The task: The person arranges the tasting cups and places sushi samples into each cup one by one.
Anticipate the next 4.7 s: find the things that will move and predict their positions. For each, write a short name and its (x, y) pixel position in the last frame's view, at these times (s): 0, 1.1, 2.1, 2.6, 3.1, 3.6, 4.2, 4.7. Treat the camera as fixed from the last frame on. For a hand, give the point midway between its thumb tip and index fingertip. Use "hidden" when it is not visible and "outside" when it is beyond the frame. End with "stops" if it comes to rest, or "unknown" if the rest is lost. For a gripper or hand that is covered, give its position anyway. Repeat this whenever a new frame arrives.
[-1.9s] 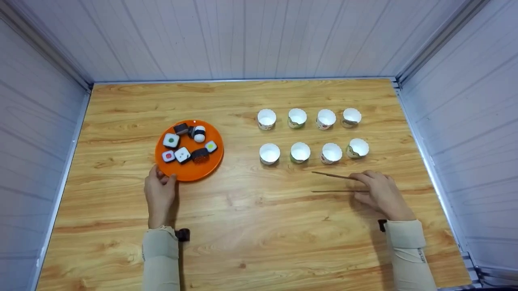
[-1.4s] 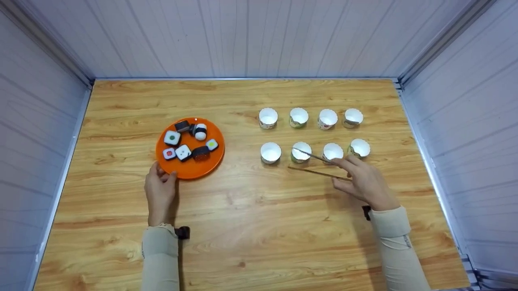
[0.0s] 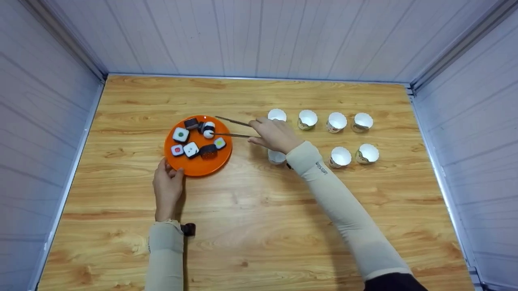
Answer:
wooden tongs: (238, 129) (230, 133) (288, 120) (296, 125) (296, 127) (295, 126) (295, 125) (276, 128)
white nigiri with black band: (209, 129) (210, 129) (267, 110) (276, 115) (277, 116) (272, 121) stops
right hand: (247, 132) (240, 136) (296, 126) (303, 131) (303, 132) (302, 133) (301, 132) (285, 134)

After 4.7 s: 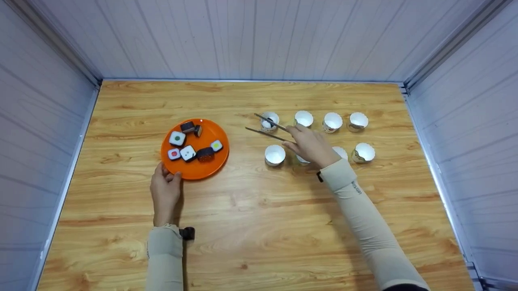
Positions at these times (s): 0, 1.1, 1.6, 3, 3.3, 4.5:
wooden tongs: (273, 129) (227, 155) (226, 157) (290, 132) (311, 129) (322, 130)
dark sushi with red roe: (206, 154) (206, 154) (205, 154) (268, 120) (290, 115) (304, 120)
right hand: (282, 135) (239, 157) (239, 159) (297, 137) (317, 135) (328, 137)

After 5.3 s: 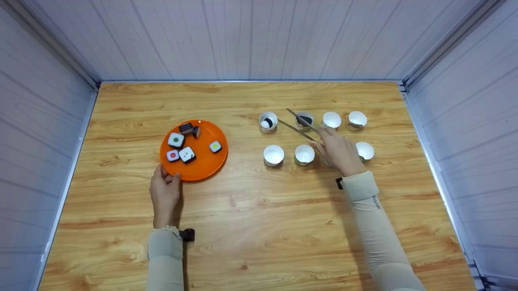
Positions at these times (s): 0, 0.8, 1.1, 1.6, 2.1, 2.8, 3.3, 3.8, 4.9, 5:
wooden tongs: (302, 127) (234, 150) (233, 150) (234, 150) (254, 141) (321, 128) (346, 133) (347, 134) (282, 125) (266, 126)
sushi roll with yellow center: (215, 147) (215, 147) (216, 147) (215, 144) (235, 133) (304, 114) (331, 118) (332, 120) (332, 126) (332, 126)
right hand: (309, 135) (245, 154) (244, 155) (245, 153) (265, 146) (328, 136) (351, 141) (352, 142) (290, 132) (278, 133)

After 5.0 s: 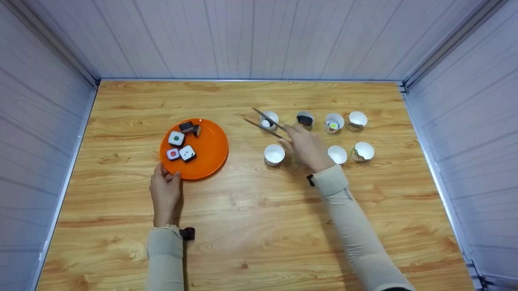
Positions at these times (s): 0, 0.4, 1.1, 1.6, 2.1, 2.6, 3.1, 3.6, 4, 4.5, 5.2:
wooden tongs: (267, 125) (229, 132) (215, 135) (215, 134) (225, 133) (259, 120) (324, 117) (370, 129) (371, 131) (371, 132) (335, 119)
small dark sushi roll: (197, 130) (197, 130) (197, 130) (198, 130) (207, 128) (242, 111) (310, 104) (357, 111) (360, 115) (355, 120) (355, 120)
right hand: (279, 132) (241, 137) (228, 141) (227, 141) (235, 138) (270, 128) (332, 129) (373, 141) (375, 144) (375, 143) (340, 129)

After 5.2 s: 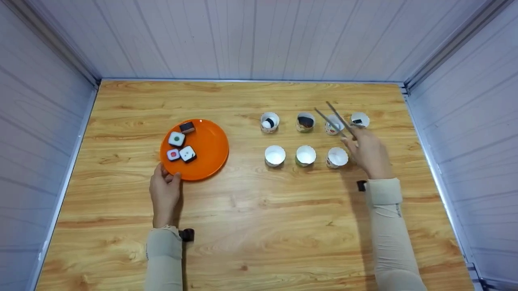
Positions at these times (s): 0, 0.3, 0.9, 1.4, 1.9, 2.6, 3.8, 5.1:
wooden tongs: (336, 120) (296, 121) (231, 126) (203, 132) (201, 133) (208, 133) (290, 158) (279, 164)
black rectangular sushi roll: (187, 128) (187, 128) (187, 128) (187, 128) (187, 128) (192, 126) (275, 148) (275, 156)
right hand: (341, 131) (306, 131) (243, 132) (214, 136) (211, 138) (218, 138) (301, 169) (289, 175)

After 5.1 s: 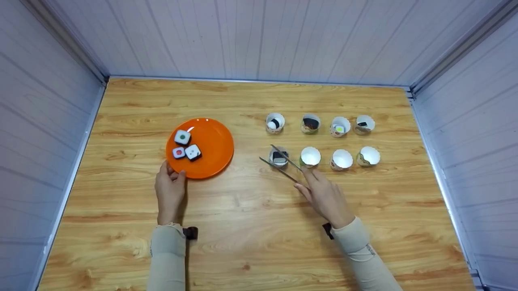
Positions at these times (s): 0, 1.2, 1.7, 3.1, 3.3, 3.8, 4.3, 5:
wooden tongs: (284, 164) (208, 159) (214, 158) (325, 165) (326, 167) (325, 167) (320, 164) (243, 150)
white sushi roll with small dots: (193, 152) (193, 152) (198, 149) (311, 150) (312, 153) (310, 154) (309, 158) (309, 158)
right hand: (294, 176) (221, 166) (226, 163) (333, 176) (334, 179) (333, 180) (329, 175) (256, 158)

